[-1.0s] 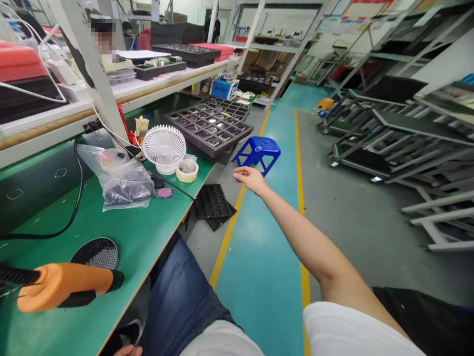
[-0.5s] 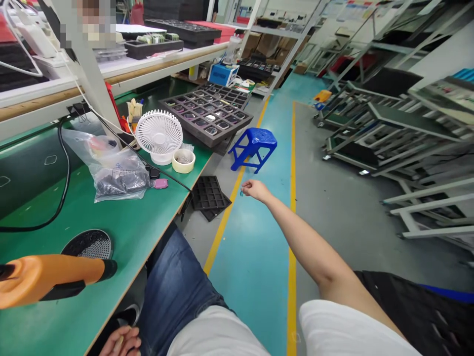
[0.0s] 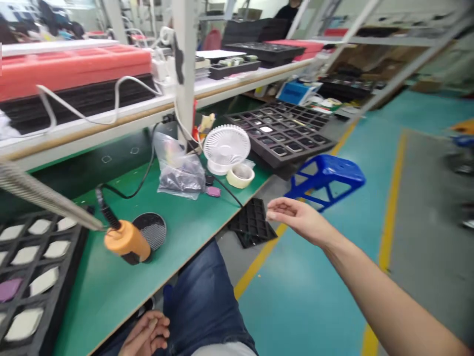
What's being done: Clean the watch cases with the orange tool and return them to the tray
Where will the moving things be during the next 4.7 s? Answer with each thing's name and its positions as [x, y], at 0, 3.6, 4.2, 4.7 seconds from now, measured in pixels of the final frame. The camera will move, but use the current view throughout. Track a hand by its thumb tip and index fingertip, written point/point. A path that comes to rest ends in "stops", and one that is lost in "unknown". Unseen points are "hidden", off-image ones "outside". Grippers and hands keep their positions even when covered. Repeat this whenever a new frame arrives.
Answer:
orange electric screwdriver: [127, 242] [174, 223] [178, 210] [159, 220]
white watch case: hidden [41, 333] [92, 295] [123, 271]
right hand: [264, 206]/[259, 203] [181, 226]/[172, 211] [181, 228]/[173, 204] [170, 228]/[163, 206]

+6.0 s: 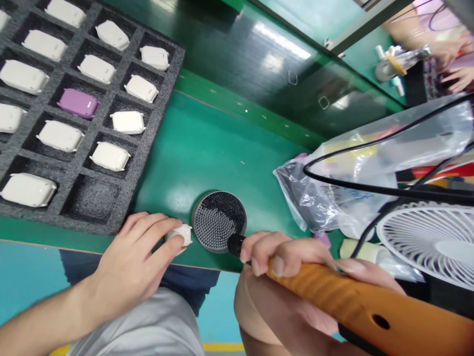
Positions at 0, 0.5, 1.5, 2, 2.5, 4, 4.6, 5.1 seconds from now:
orange electric screwdriver: [370, 314] [317, 330] [266, 300] [247, 299] [325, 309] hidden [271, 305] [277, 306]
white watch case: [179, 235] [183, 249] [183, 244] [183, 245] [185, 243] [183, 252] [185, 250] [185, 248]
left hand: [172, 244]/[183, 240] [182, 261]/[193, 251] [183, 259]/[190, 247] [183, 257]/[188, 248] [176, 263]/[191, 247] [186, 266]/[190, 255] stops
right hand: outside/[350, 269] [377, 355]/[335, 331] [295, 316]/[234, 297] [259, 303]/[216, 298] [361, 324]/[334, 286] unknown

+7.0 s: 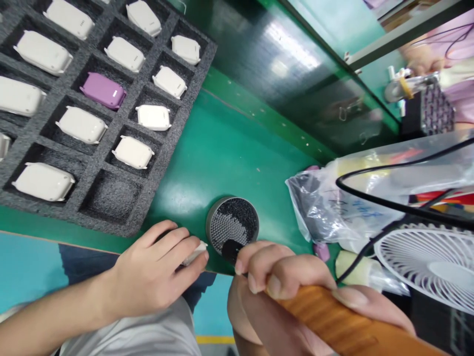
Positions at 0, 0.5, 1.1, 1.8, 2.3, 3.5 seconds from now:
orange electric screwdriver: [348, 326] [325, 323] [297, 320] [387, 354] [379, 336] [302, 333]

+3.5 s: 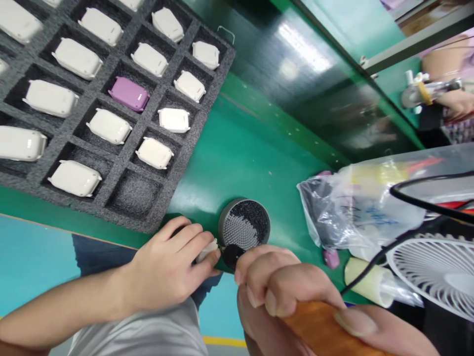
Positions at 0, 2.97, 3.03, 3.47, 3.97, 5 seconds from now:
orange electric screwdriver: [330, 331] hidden [408, 333] [377, 347] [375, 351] hidden
white watch case: [207, 250] [208, 247] [207, 247] [208, 248] [206, 245] [165, 220]
left hand: [215, 266]/[216, 253] [205, 261]/[218, 252] [205, 261]/[218, 253] [215, 264]/[219, 251] [207, 258]/[215, 248] [165, 243]/[189, 242]

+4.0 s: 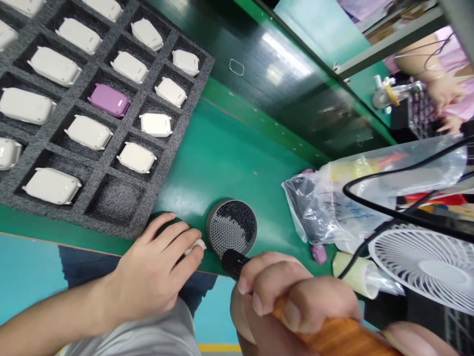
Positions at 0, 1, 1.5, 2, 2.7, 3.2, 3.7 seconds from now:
orange electric screwdriver: [341, 338] hidden hidden outside [323, 335] [297, 318] [285, 319]
white watch case: [194, 247] [147, 224] [126, 202] stops
white watch case: [52, 186] [52, 186] [61, 185] [129, 219] [194, 252] stops
left hand: [194, 261]/[202, 250] [146, 247]/[167, 244] [47, 197]/[56, 168] unknown

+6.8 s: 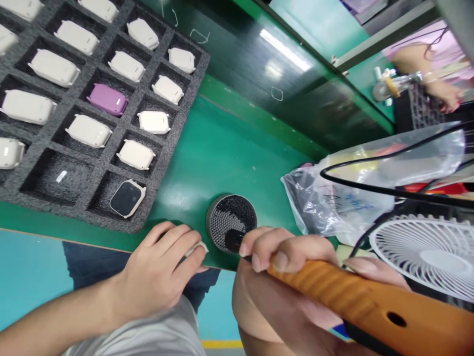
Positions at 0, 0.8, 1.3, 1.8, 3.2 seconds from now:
orange electric screwdriver: [359, 302] [328, 274] hidden hidden hidden
white watch case: [196, 249] [196, 247] [198, 237] [195, 247] [197, 246]
left hand: [198, 261]/[204, 249] [200, 258]/[208, 248] [206, 243]/[199, 239] [195, 256]/[207, 248] [197, 258]/[205, 251]
right hand: outside/[355, 271] [396, 317]/[337, 251] unknown

